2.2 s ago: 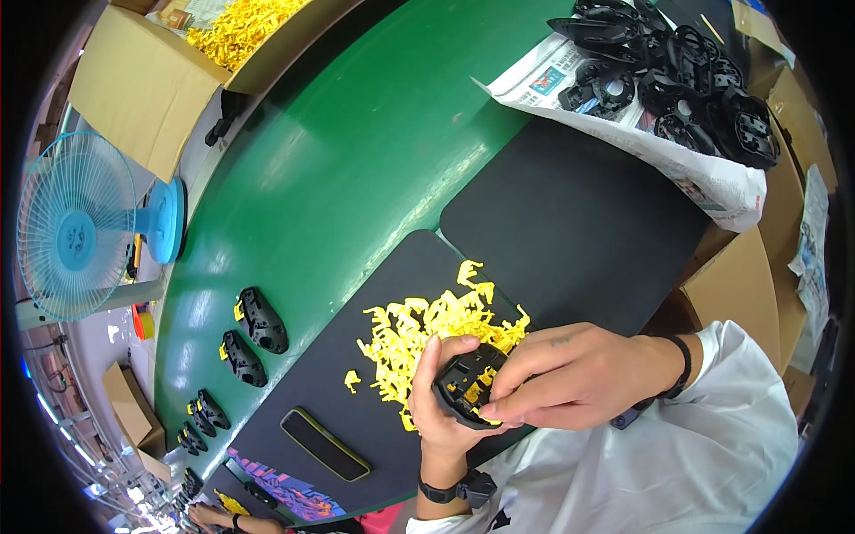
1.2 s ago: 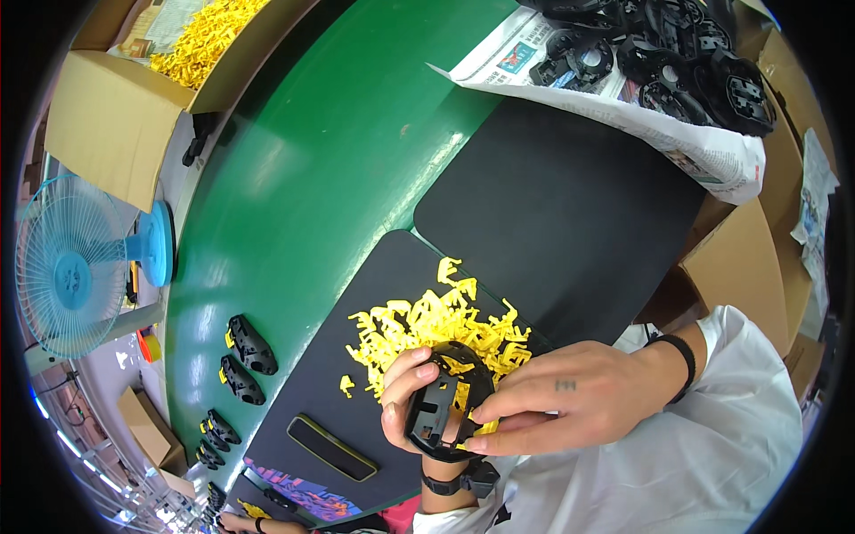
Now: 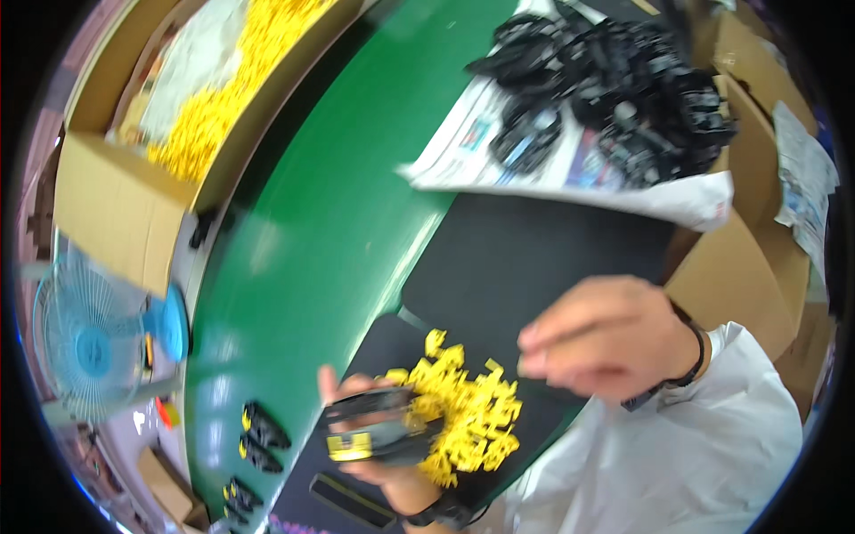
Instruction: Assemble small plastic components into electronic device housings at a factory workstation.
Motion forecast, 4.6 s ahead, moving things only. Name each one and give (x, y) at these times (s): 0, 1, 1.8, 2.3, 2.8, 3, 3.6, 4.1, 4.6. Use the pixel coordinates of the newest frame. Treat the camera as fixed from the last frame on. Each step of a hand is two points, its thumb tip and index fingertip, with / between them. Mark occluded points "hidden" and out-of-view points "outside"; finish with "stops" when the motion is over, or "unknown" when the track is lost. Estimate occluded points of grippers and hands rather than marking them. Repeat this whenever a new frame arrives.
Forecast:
black mouse housing: (381, 426) (283, 368) stops
black mouse housing: hidden (428, 410) (423, 480) (444, 458) (454, 466) (461, 468) (478, 464) (460, 441) (459, 439)
yellow plastic clip: (349, 446) (260, 373) stops
yellow plastic clip: hidden hidden hidden (474, 421) (460, 483) (466, 486) (481, 481) (472, 461) (474, 457)
left hand: (343, 474)/(318, 375) (411, 475)/(328, 407) (361, 493)/(376, 446) (394, 475)/(403, 430) (489, 482)/(422, 471) (497, 486)/(429, 477) (520, 472)/(452, 466) (476, 445)/(448, 462) (471, 452)/(453, 469)
right hand: (554, 363)/(528, 362) (506, 391)/(475, 386) (461, 380)/(439, 374) (485, 427)/(464, 417) (492, 481)/(465, 480) (501, 478)/(476, 481) (504, 471)/(491, 472) (507, 465)/(475, 476) (509, 457)/(475, 466)

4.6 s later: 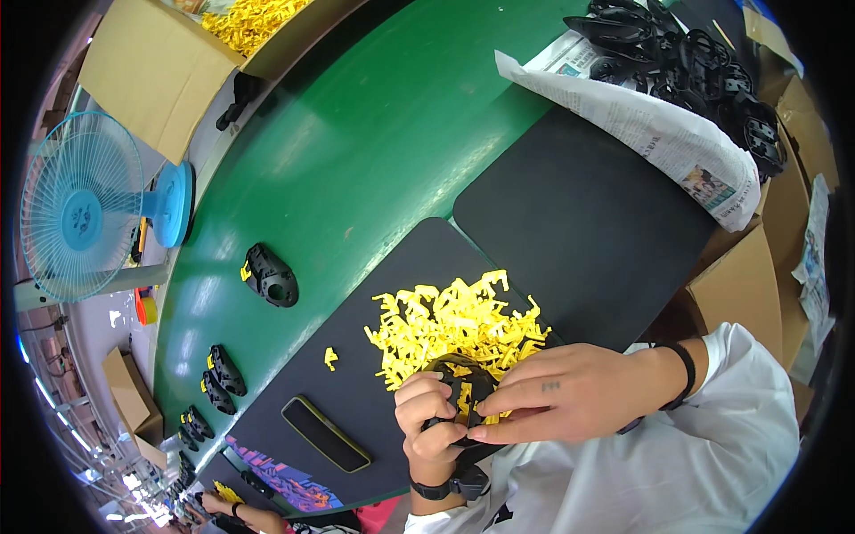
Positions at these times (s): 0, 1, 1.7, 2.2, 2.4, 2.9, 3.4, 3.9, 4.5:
black mouse housing: (461, 398) (478, 333) (394, 238) (384, 244) (385, 242) (388, 226) (418, 163) (415, 158) (368, 187)
yellow plastic clip: (486, 421) (437, 342) (353, 235) hidden hidden hidden (381, 185) (380, 156) (335, 170)
left hand: (481, 415)/(454, 431) (506, 360)/(469, 316) (480, 327)/(440, 288) (474, 336)/(435, 296) (456, 364)/(423, 332) (417, 417)/(419, 416) stops
right hand: (524, 428)/(487, 431) (524, 343)/(495, 330) (475, 269)/(445, 257) (462, 234)/(415, 196) (444, 244)/(381, 211) (438, 244)/(400, 224) (456, 170)/(440, 149) (464, 161)/(428, 120) (438, 236)/(406, 199)

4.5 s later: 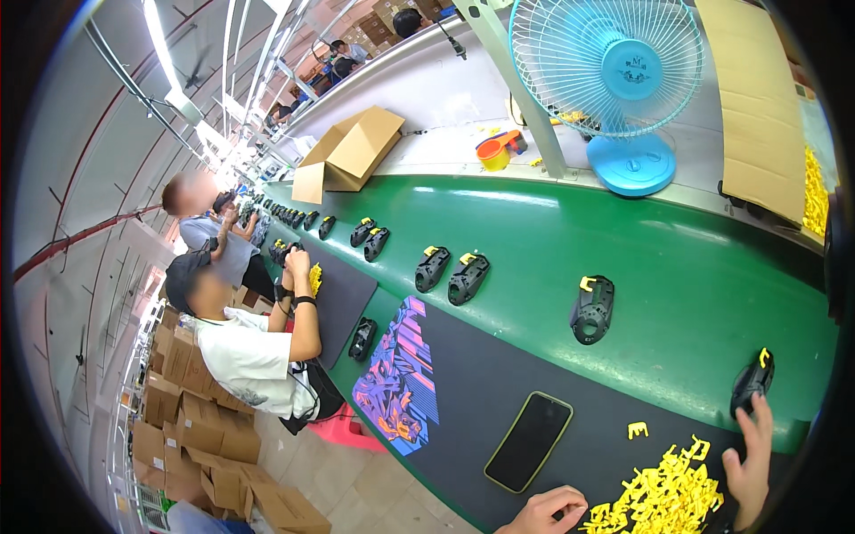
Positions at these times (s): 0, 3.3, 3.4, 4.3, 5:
black mouse housing: (752, 383) (726, 351) stops
yellow plastic clip: (764, 358) (736, 324) stops
right hand: (734, 450)/(747, 412) (682, 498)/(688, 479) (684, 498)/(690, 478) (694, 485)/(693, 470) (691, 487)/(694, 475)

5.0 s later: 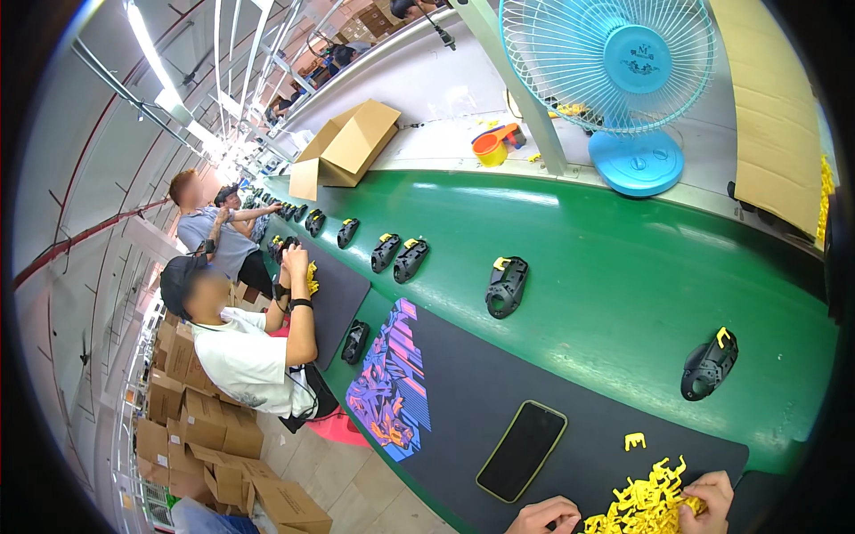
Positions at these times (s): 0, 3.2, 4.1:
left hand: (601, 527)/(597, 529) outside (498, 515)/(542, 462)

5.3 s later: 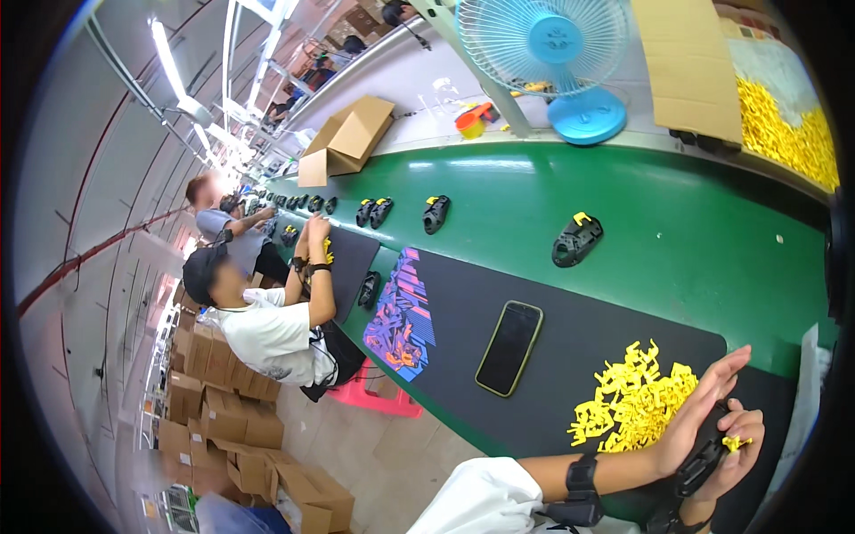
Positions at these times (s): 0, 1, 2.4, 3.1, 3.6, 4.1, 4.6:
black mouse housing: (704, 454) (647, 424) (617, 412) (644, 313) (620, 270) stops
yellow plastic clip: (733, 442) (708, 421) (657, 438) (644, 300) (634, 280) (623, 260) (623, 260)
newspaper sheet: (804, 400) (804, 400) (804, 400) (804, 400) (804, 400) hidden (774, 444)
left hand: (715, 390)/(740, 351) (654, 451)/(668, 381) (613, 388)/(647, 378) (669, 282)/(674, 270) (633, 252)/(623, 230) (621, 288)/(621, 261) (613, 292)/(613, 269)
right hand: (735, 452)/(732, 436) (690, 436)/(715, 402) (647, 466)/(652, 444) unknown

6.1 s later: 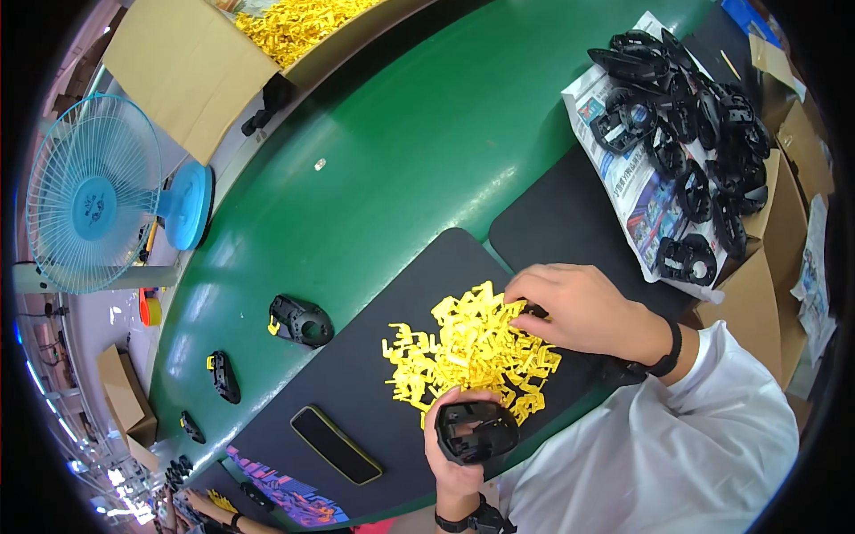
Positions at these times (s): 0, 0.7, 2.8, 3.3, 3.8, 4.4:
black mouse housing: (476, 431) (494, 399) (367, 230) (329, 266) stops
yellow plastic clip: (514, 310) (526, 416) (339, 213) (301, 250) stops
left hand: (463, 468)/(450, 387) (526, 427)/(459, 363) (360, 214)/(330, 211) (436, 317)/(389, 278) (551, 382)/(536, 338) (476, 462)/(440, 398)
right hand: (519, 320)/(508, 296) (545, 419)/(525, 414) unknown

